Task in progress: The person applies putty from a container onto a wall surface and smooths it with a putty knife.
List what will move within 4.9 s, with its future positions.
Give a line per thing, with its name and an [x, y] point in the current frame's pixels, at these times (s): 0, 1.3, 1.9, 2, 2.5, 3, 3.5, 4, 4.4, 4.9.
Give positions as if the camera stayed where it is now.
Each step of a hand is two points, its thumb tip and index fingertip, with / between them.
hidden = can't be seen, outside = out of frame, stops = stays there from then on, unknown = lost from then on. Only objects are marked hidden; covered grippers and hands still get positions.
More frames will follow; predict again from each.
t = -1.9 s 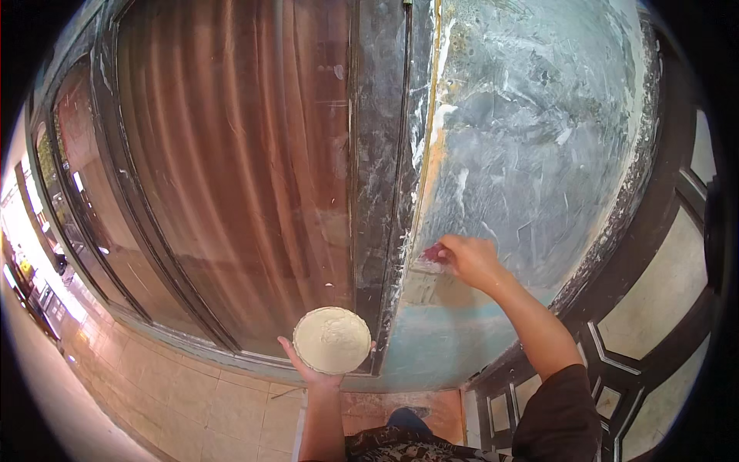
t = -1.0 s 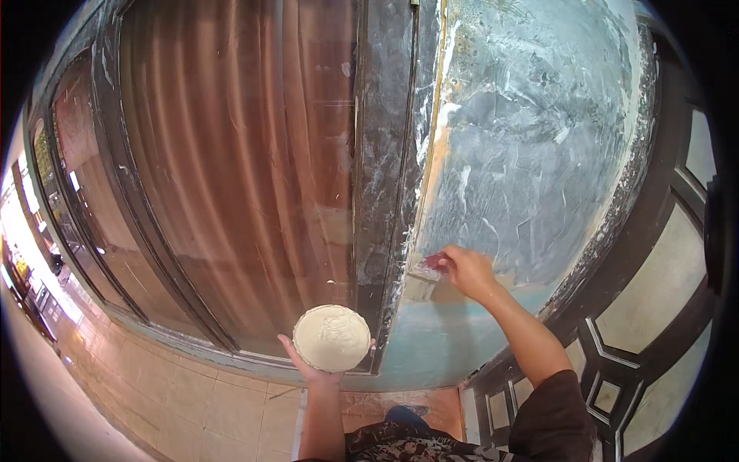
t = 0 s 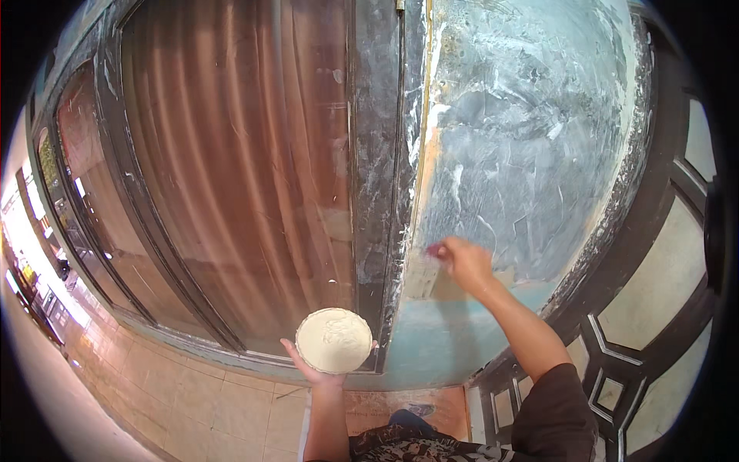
round putty container: [334, 341] [335, 342] [345, 342] [347, 343] [386, 321] [401, 314] [422, 327] [435, 330] [445, 332] [446, 334]
red putty knife: [432, 254] [424, 286] [424, 281] [434, 253] [442, 305] [460, 286] [479, 312] [491, 318] [497, 319] [499, 321]
left hand: [281, 342]/[317, 314] [282, 342]/[318, 315] [290, 340]/[334, 312] [293, 340]/[337, 313] [329, 310]/[386, 288] [342, 307]/[400, 280] [373, 327]/[410, 301] unknown
right hand: [446, 252]/[442, 249] [439, 278]/[436, 274] [441, 278]/[436, 273] [449, 254]/[445, 249] [439, 284]/[433, 285] [464, 267]/[459, 268] [492, 322]/[483, 317] [502, 336]/[493, 331] [507, 336]/[499, 333] [508, 336]/[501, 334]

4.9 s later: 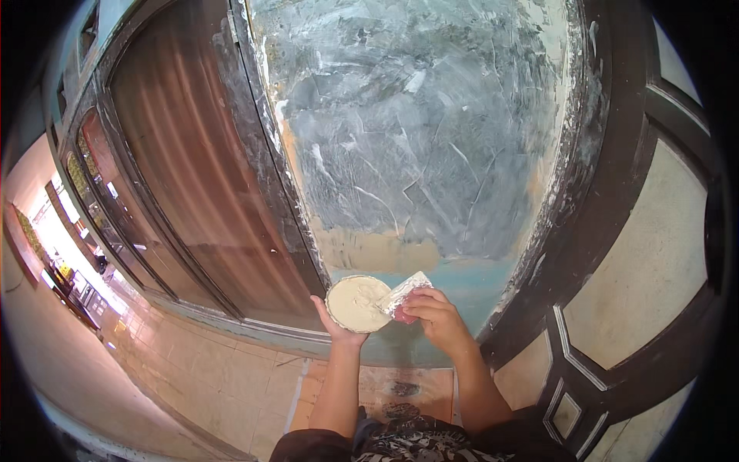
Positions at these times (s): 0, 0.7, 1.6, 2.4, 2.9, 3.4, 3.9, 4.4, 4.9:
round putty container: [359, 304] [363, 307] [359, 308] [357, 311] [344, 297] [321, 288] [306, 296] [302, 305] [303, 308]
red putty knife: [406, 297] [401, 302] [408, 306] [410, 302] [389, 280] [362, 266] [352, 275] [348, 227] [351, 229]
left hand: [310, 296]/[350, 279] [315, 300]/[355, 282] [310, 299]/[350, 283] [307, 307]/[345, 286] [294, 295]/[336, 268] [278, 287]/[309, 264] [263, 296]/[298, 270] [260, 306]/[294, 280] [261, 311]/[294, 285]
right hand: [421, 316]/[405, 311] [417, 320]/[401, 317] [424, 330]/[409, 326] [431, 316]/[417, 313] [412, 283]/[403, 276] [385, 268]/[376, 262] [371, 277]/[364, 272] [360, 223]/[363, 216] [361, 223]/[363, 218]

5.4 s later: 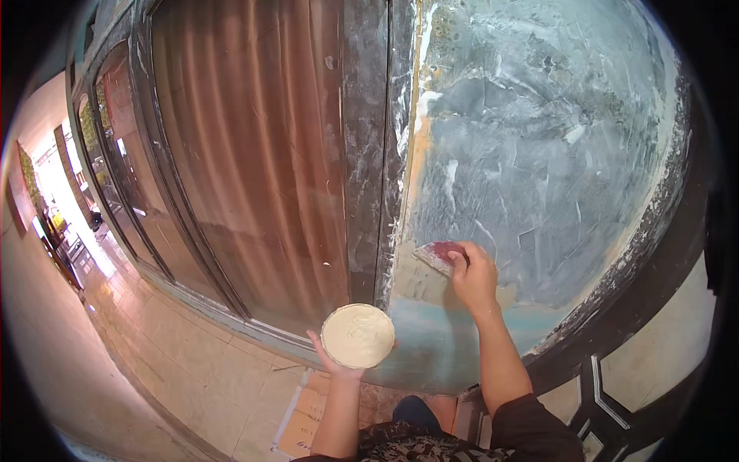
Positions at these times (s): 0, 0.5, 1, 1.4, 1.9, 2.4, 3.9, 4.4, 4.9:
red putty knife: [440, 255] [439, 258] [441, 251] [442, 249] [443, 253] [439, 250] [396, 299] [455, 256] [447, 267]
right hand: [455, 253]/[456, 246] [452, 255]/[454, 249] [452, 250]/[455, 245] [454, 248]/[457, 243] [457, 253]/[460, 248] [452, 250]/[454, 245] [421, 314]/[400, 309] [473, 260]/[472, 254] [461, 263]/[464, 256]

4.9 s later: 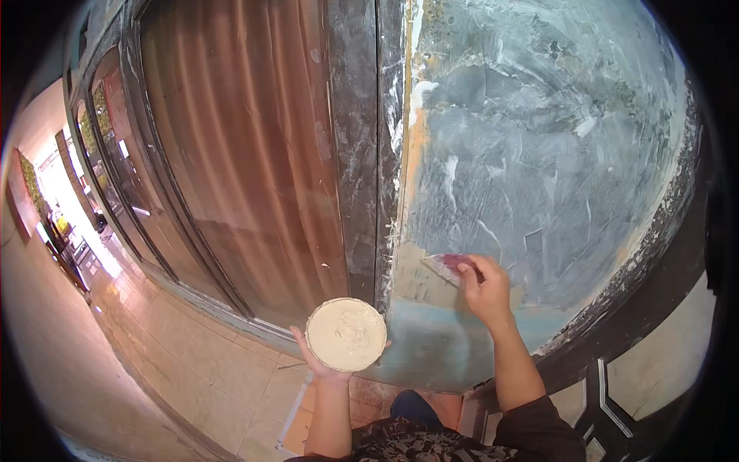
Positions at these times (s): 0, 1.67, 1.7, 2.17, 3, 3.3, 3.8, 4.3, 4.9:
round putty container: [345, 335] [353, 338] [353, 338] [354, 344] [358, 350] [360, 350] [363, 346] stops
red putty knife: [449, 268] [442, 284] [441, 284] [401, 325] [397, 334] [397, 333] [398, 331] [424, 316] [413, 316]
left hand: [287, 330]/[337, 300] [296, 331]/[339, 308] [297, 331]/[341, 308] [297, 335]/[340, 314] [302, 338]/[347, 319] [305, 339]/[348, 320] [308, 335]/[351, 315] stops
right hand: [464, 264]/[467, 257] [460, 278]/[461, 272] [456, 281]/[456, 276] [424, 336]/[409, 333] [418, 345]/[406, 340] [415, 346]/[400, 342] [416, 344]/[406, 338] [438, 318]/[437, 313] [426, 328]/[419, 323]

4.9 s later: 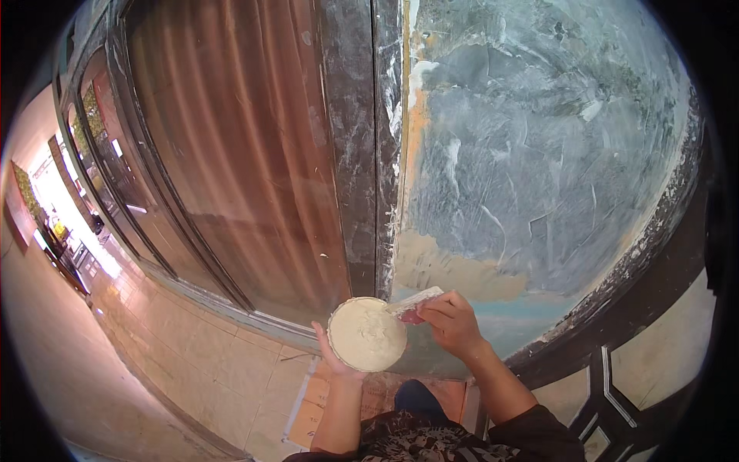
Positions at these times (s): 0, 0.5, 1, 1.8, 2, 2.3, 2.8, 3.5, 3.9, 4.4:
round putty container: [367, 335] [369, 335] [366, 330] [362, 327] [362, 328] [363, 329] [362, 330] [360, 337] [348, 319] [351, 321]
red putty knife: [416, 306] [419, 296] [470, 257] [466, 251] [469, 246] [471, 242] [470, 253] [453, 266] [418, 309] [414, 313]
left hand: [312, 324]/[354, 304] [312, 325]/[354, 303] [311, 321]/[355, 298] [308, 320]/[349, 296] [307, 321]/[348, 296] [308, 319]/[350, 297] [308, 322]/[349, 299] [303, 329]/[349, 304] [286, 310]/[331, 285] [290, 308]/[336, 285]
right hand: [429, 317]/[422, 312] [440, 308]/[433, 304] [485, 258]/[486, 255] [480, 251]/[482, 248] [485, 248]/[487, 246] [483, 246]/[486, 244] [484, 254]/[487, 252] [467, 263]/[469, 261] [441, 332]/[428, 324] [434, 338]/[422, 330]

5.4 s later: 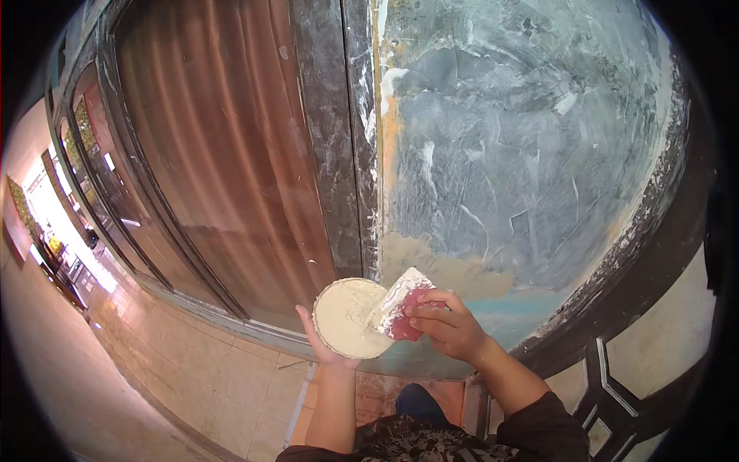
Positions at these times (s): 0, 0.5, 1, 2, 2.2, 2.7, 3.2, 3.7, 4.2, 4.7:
round putty container: [354, 319] [354, 318] [352, 321] [347, 327] [346, 328] [340, 329] [345, 327] [344, 331] stops
red putty knife: [402, 306] [426, 286] [460, 255] [460, 256] [465, 247] [463, 244] [458, 252] [451, 261] [455, 266] [463, 255]
right hand: [426, 330]/[411, 323] [446, 302]/[439, 297] [478, 258]/[477, 255] [474, 252]/[478, 246] [478, 246]/[482, 240] [477, 242]/[479, 237] [473, 252]/[476, 245] [464, 256]/[468, 252] [470, 260]/[474, 255] [473, 254]/[477, 250]

